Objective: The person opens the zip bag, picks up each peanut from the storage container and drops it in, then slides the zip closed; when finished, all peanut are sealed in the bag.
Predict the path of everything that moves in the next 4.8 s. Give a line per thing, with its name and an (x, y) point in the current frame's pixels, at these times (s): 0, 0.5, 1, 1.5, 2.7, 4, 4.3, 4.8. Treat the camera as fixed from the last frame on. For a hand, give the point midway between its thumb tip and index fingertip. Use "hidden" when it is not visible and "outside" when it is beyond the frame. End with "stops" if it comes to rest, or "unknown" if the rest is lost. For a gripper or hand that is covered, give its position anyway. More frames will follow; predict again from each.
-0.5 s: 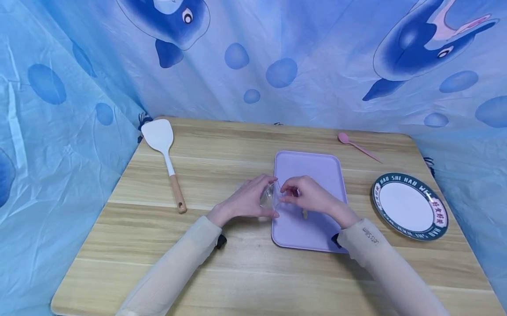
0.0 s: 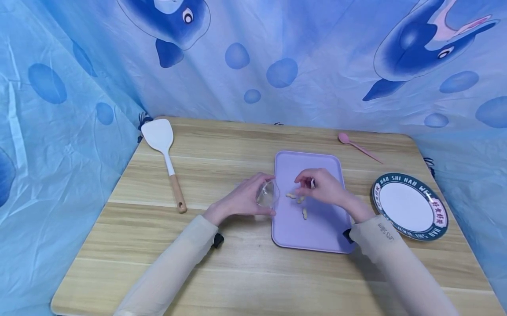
peanut in shell: hidden (313, 186) (313, 184) (313, 186) (305, 180) (271, 195) hidden hidden
right hand: (292, 190) (312, 183) (312, 186) (312, 187) (302, 184) (267, 200) (267, 200) (273, 194)

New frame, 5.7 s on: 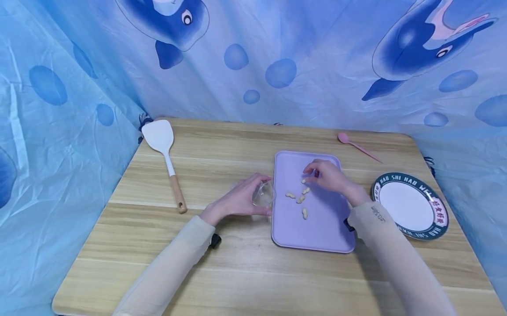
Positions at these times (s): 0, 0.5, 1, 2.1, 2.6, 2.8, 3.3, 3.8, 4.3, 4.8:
peanut in shell: (305, 180) (306, 180) (306, 180) (285, 183) (270, 193) (268, 194) hidden hidden hidden hidden
right hand: (302, 178) (303, 181) (303, 182) (281, 187) (267, 198) (266, 199) (266, 199) (267, 196) (284, 186) (302, 188)

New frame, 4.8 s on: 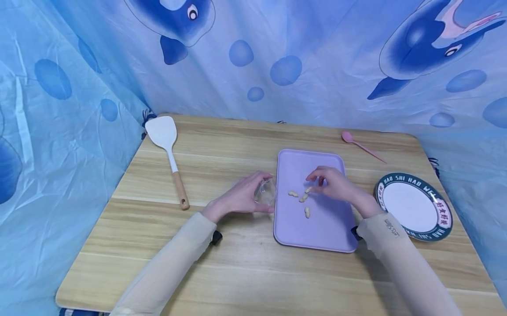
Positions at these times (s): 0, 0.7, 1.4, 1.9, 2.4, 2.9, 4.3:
peanut in shell: (308, 190) (309, 189) (309, 187) (295, 186) (276, 191) (271, 193) hidden
right hand: (306, 187) (306, 191) (305, 191) (292, 190) (273, 195) (269, 198) (276, 191)

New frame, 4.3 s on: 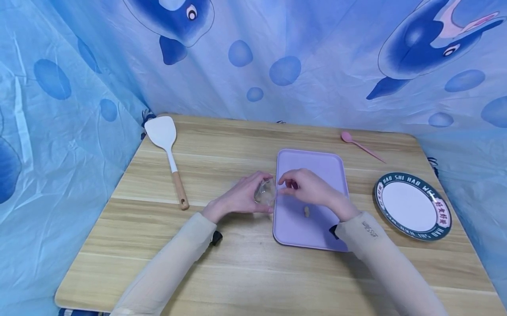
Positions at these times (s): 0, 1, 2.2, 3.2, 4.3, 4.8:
peanut in shell: (302, 198) (302, 198) (303, 197) (285, 186) hidden hidden
right hand: (275, 190) (298, 198) (302, 199) (283, 190) (269, 197) (274, 191)

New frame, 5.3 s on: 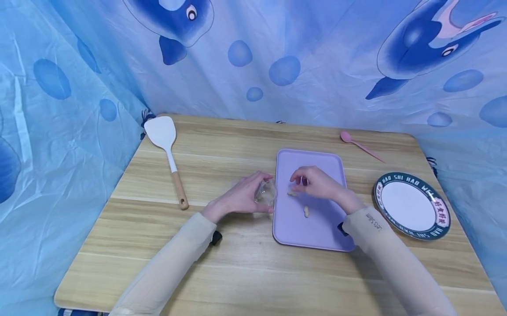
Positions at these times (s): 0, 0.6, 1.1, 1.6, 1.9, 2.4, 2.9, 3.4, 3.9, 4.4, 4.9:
peanut in shell: (292, 193) (292, 193) (292, 193) (292, 193) (293, 188) (284, 186) hidden hidden hidden hidden hidden
right hand: (288, 187) (290, 197) (291, 198) (290, 197) (292, 192) (282, 190) (270, 198) (268, 197) (277, 196) (298, 206) (302, 214)

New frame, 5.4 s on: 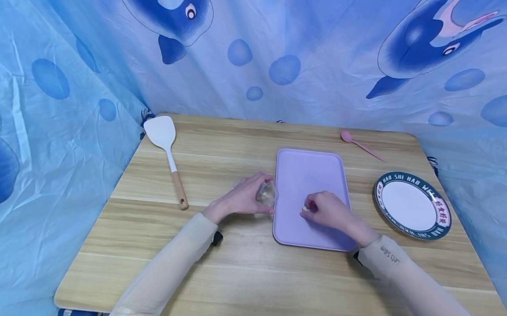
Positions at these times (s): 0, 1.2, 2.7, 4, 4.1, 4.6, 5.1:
peanut in shell: (305, 210) (293, 193) hidden hidden hidden hidden hidden
left hand: (270, 197) (271, 197) (272, 197) (270, 193) (270, 193) (270, 193) (266, 182)
right hand: (301, 214) (289, 197) (268, 196) (269, 207) (268, 207) (268, 206) (272, 203)

